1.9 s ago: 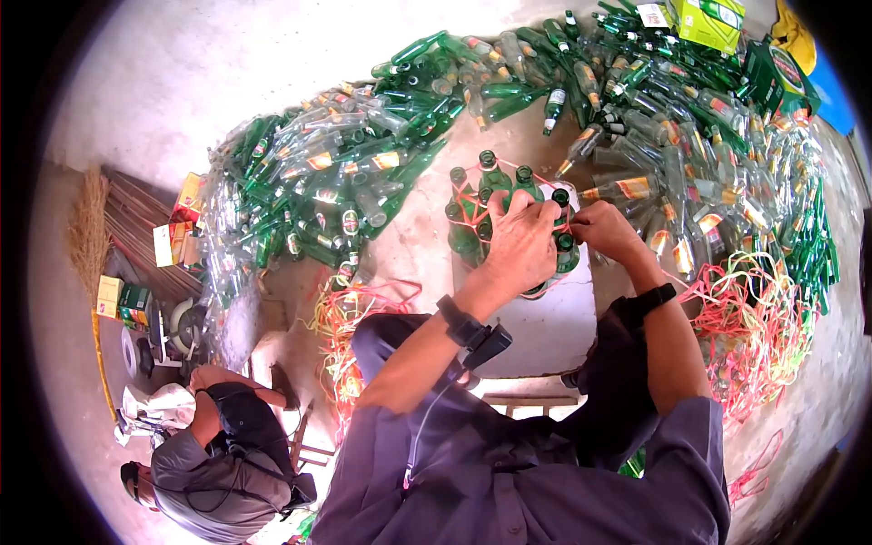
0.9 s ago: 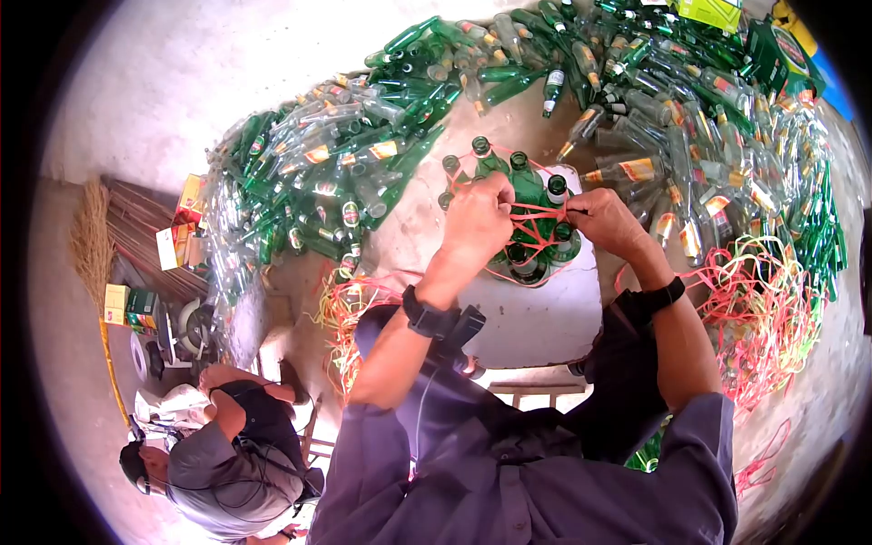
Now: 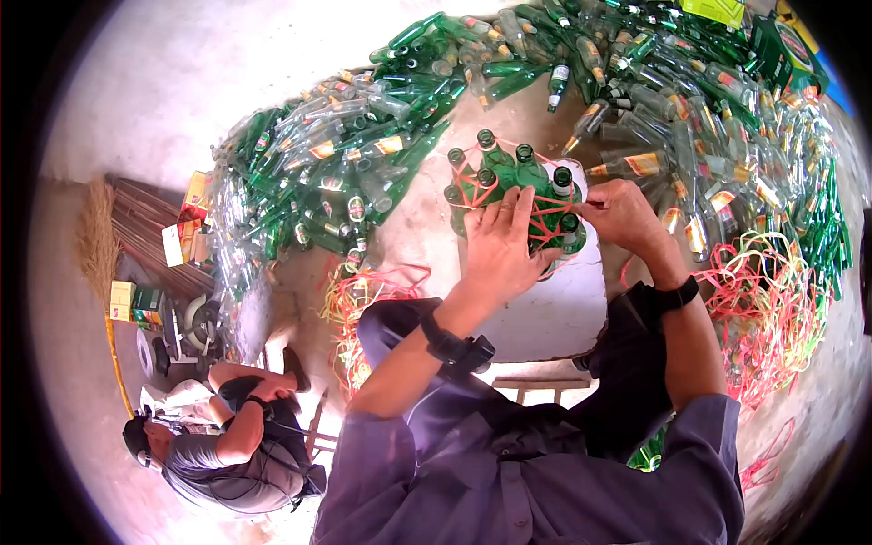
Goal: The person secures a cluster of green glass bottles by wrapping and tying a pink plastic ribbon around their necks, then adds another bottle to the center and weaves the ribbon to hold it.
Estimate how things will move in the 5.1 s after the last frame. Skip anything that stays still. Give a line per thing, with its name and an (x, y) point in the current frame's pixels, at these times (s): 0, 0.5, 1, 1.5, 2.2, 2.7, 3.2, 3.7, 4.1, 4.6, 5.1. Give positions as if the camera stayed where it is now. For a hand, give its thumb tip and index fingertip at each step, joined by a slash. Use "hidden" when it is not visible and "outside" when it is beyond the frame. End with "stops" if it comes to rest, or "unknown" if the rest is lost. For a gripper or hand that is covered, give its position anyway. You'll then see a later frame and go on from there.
bundle of green glass bottles: (515, 206) (511, 206) (498, 201) (487, 196) (497, 199) (503, 202) stops
pink plastic ribbon: (559, 206) (557, 216) (550, 213) (530, 204) (549, 212) (545, 221) (548, 208) (538, 214) (523, 216) stops
left hand: (546, 240)/(527, 186) (513, 239)/(516, 184) (503, 239)/(515, 188) (500, 237)/(512, 191) (492, 240)/(510, 194) (451, 234)/(491, 198) (514, 223)/(538, 218) (519, 216)/(526, 205) (491, 214)/(490, 207) (473, 203)/(480, 199) (475, 205)/(482, 203)
right hand: (579, 205)/(601, 208) (579, 216)/(601, 221) (576, 212)/(597, 215) (547, 175)/(555, 168) (553, 178)/(556, 192) (548, 216)/(549, 231) (546, 214)/(558, 224) (552, 217)/(562, 221) (555, 217)/(557, 218) (548, 218)/(548, 220) (549, 212)/(554, 218)

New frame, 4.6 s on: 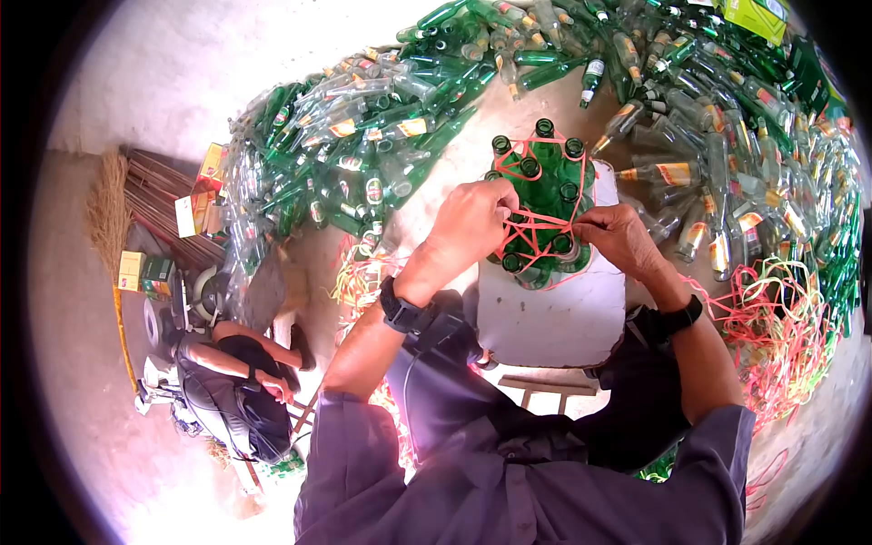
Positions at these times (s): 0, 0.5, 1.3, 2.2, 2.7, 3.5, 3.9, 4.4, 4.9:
bundle of green glass bottles: (540, 206) (539, 207) (542, 208) (545, 207) (538, 207) (522, 209) (527, 205) (530, 205) (535, 203)
pink plastic ribbon: (545, 219) (550, 223) (559, 221) (568, 225) (571, 222) (559, 213) (562, 201) (570, 206) (576, 178)
left hand: (500, 205)/(507, 201) (501, 206)/(509, 205) (512, 204)/(522, 200) (537, 216)/(539, 210) stops
right hand: (578, 228)/(577, 229) (579, 222)/(584, 228) (589, 223)/(604, 228) (596, 229)/(610, 235) (597, 223)/(617, 232) (586, 198)/(584, 191) (556, 177)/(562, 170) (580, 164)/(586, 161) (586, 180)/(585, 186)

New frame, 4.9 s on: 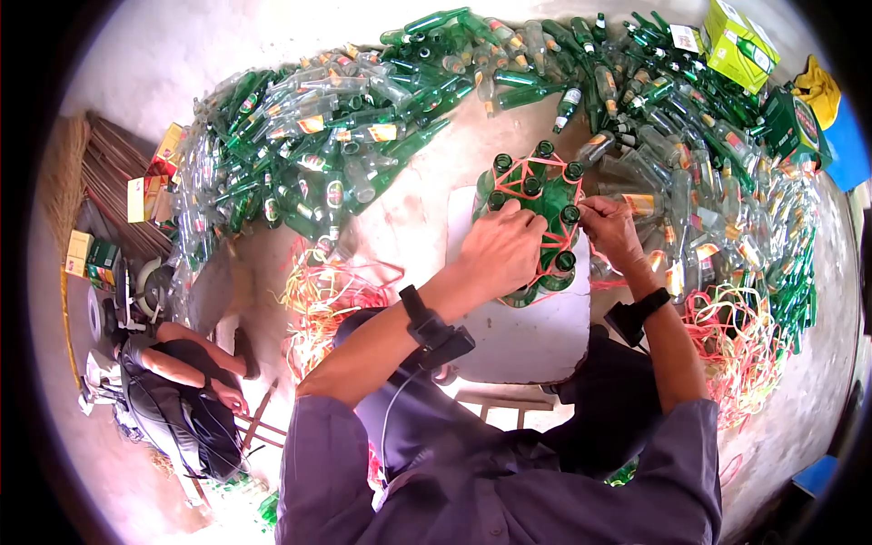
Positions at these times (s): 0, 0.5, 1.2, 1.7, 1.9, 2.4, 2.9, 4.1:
pink plastic ribbon: (570, 204) (574, 199) (573, 198) (571, 205) (569, 205) (559, 203) (552, 194) (564, 213)
left hand: (532, 237)/(531, 232) (544, 213)/(561, 196) (549, 208)/(560, 203) (549, 204)/(552, 191) (544, 206)/(546, 192) (532, 201)/(535, 184) (518, 174)/(524, 169) (526, 283)/(532, 229)
right hand: (576, 207)/(573, 212) (566, 201)/(574, 209) (562, 198)/(576, 206) (576, 207)/(576, 216) (577, 210)/(574, 213) (582, 205)/(581, 207) (577, 200)/(569, 192) (591, 226)/(607, 242)

